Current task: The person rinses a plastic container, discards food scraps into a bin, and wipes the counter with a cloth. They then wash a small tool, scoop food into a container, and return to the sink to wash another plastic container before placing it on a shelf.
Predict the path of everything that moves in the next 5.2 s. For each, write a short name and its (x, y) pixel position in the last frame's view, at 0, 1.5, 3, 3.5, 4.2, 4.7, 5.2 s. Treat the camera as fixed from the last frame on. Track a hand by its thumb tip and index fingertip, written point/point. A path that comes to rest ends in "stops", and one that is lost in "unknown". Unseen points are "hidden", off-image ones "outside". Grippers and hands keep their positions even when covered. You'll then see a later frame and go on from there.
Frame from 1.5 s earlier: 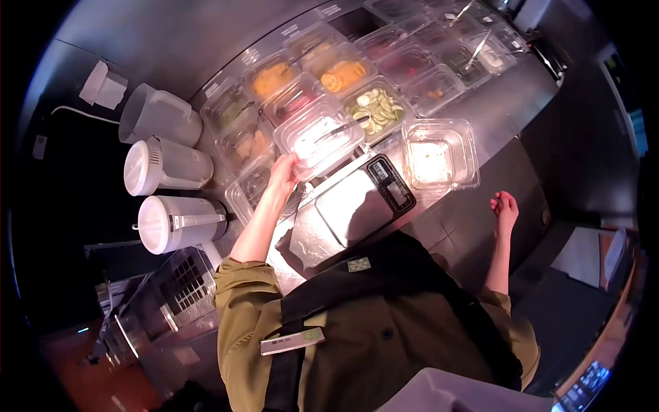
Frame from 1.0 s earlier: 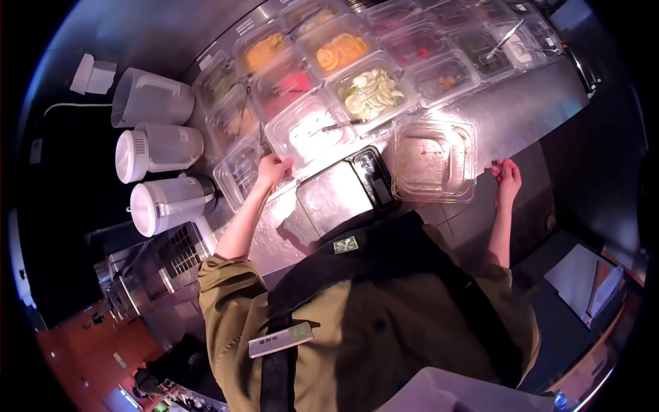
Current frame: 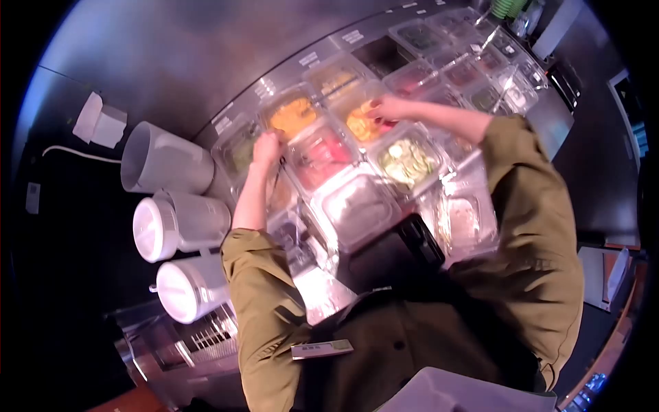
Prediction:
clear plastic lid: (291, 114) (231, 109) (231, 114) stops
long metal spoon: hidden (292, 92) (295, 94) (304, 87) (300, 88) (304, 110) (291, 91)
left hand: (282, 144)/(284, 137) (229, 131)/(223, 130) (234, 136)/(227, 135) stops
right hand: (368, 114)/(370, 109) (287, 111)/(291, 112) (290, 94)/(288, 101) (296, 100)/(298, 106) (294, 101)/(296, 107) (304, 117)/(307, 115) (281, 103)/(284, 107)

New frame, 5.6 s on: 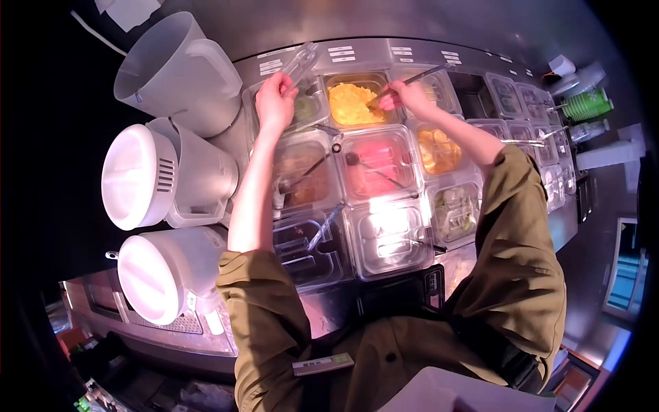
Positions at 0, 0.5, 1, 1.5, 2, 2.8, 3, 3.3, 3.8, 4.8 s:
long metal spoon: (407, 82) (387, 91) (383, 109) (396, 75) (399, 79) (403, 85) (398, 104) (407, 87) (399, 94) (392, 107)
right hand: (388, 83)/(384, 92) (369, 103)/(372, 107) (373, 116)/(373, 117) (379, 80)/(376, 89) (381, 82)/(376, 92) (385, 87)/(379, 96) (383, 107)/(389, 109) (386, 91)/(381, 97) (390, 87)/(382, 93) (375, 110)/(381, 111)

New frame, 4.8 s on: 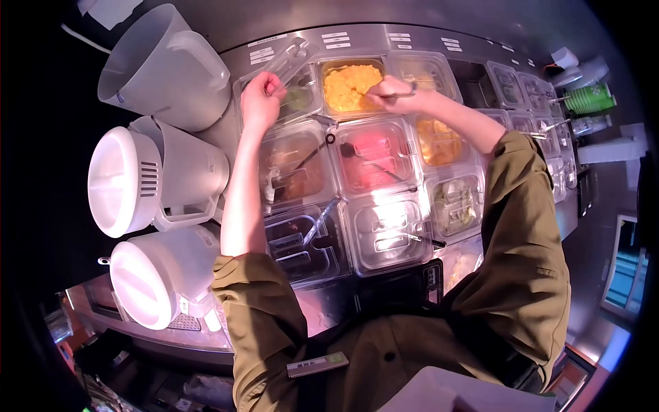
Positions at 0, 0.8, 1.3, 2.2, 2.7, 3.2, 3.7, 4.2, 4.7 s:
clear plastic container with food residue: (462, 261) (462, 261) (462, 261) (462, 261) (462, 261) (462, 261) (500, 289) (259, 387) outside
clear plastic lid: (288, 61) (288, 60) (288, 53) (354, 63) (352, 86) (352, 86) (352, 86) hidden hidden
long metal spoon: (389, 96) (388, 73) (390, 65) (390, 79) (400, 76) hidden hidden hidden hidden
left hand: (282, 92)/(275, 87) (283, 93)/(275, 87) (280, 82)/(272, 78) (350, 84)/(352, 80) (372, 116)/(374, 98) (453, 191)/(448, 177) (485, 309)/(476, 308) outside outside
right hand: (371, 99)/(377, 100) (369, 80)/(372, 90) (373, 70)/(369, 78) (408, 63)/(397, 75) (430, 60)/(426, 66) (569, 219)/(562, 221) (533, 280)/(518, 281) (402, 338)/(392, 337) (198, 396)/(197, 389)

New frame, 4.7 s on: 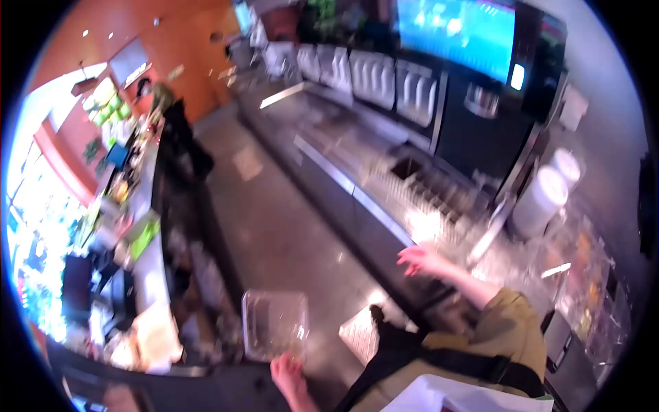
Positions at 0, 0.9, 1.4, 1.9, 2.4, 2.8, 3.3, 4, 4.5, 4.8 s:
clear plastic container with food residue: (275, 325) (199, 197) (213, 140) (209, 116) (204, 99) (198, 94) (195, 89) (238, 66) (262, 53) (282, 44)
left hand: (285, 355)/(283, 359) (191, 177)/(191, 178) (199, 128)/(200, 129) (196, 108)/(196, 109) (198, 92)/(198, 92) (193, 86)/(193, 87) (192, 82)/(192, 83) (227, 61)/(226, 61) (252, 50)/(252, 50) (271, 40)/(271, 41)
right hand: (406, 255)/(402, 254) (219, 65)/(213, 54) (212, 81)/(210, 81) (213, 97)/(213, 98) (207, 82)/(207, 84) (205, 80)/(206, 81) (203, 74)/(204, 75) (230, 63)/(231, 64) (257, 48)/(258, 48) (275, 37)/(276, 37)

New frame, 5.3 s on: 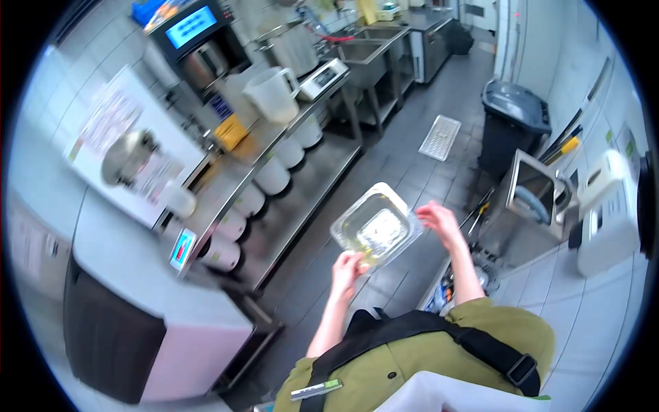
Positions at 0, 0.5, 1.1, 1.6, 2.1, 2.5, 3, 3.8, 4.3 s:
clear plastic container with food residue: (376, 227) (432, 92) (377, 33) (344, 46) (336, 52) (336, 51) (337, 50) (341, 56) (334, 46)
left hand: (359, 255)/(359, 256) (414, 91)/(417, 92) (377, 38)/(375, 42) (343, 52)/(342, 52) (327, 49)/(328, 51) (329, 52)/(328, 56) (331, 48)/(331, 51) (333, 56)/(335, 57) (326, 39)/(328, 40)
right hand: (431, 202)/(420, 211) (447, 95)/(451, 100) (387, 35)/(388, 37) (351, 44)/(353, 46) (325, 40)/(324, 39) (332, 46)/(332, 48) (346, 58)/(341, 59) (333, 54)/(332, 56) (334, 49)/(333, 52)

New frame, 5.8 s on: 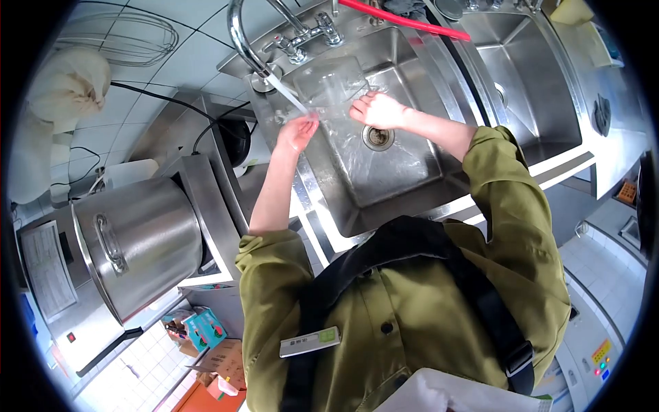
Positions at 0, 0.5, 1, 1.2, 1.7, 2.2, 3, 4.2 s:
clear plastic container with food residue: (324, 91) (323, 113) (336, 119) (333, 116) (283, 121) (287, 140) (344, 107) (327, 107)
left hand: (306, 116)/(311, 113) (307, 136)/(321, 140) (295, 106)/(295, 115) (292, 93)/(291, 99) (255, 95)/(250, 104) (253, 98)/(249, 109) (305, 100)/(308, 103) (302, 99)/(298, 109)
right hand: (364, 117)/(361, 111) (326, 102)/(319, 97) (350, 77)/(357, 82) (352, 85)/(358, 90) (286, 85)/(291, 85) (289, 115)/(297, 115) (350, 56)/(359, 63) (299, 82)/(289, 78)

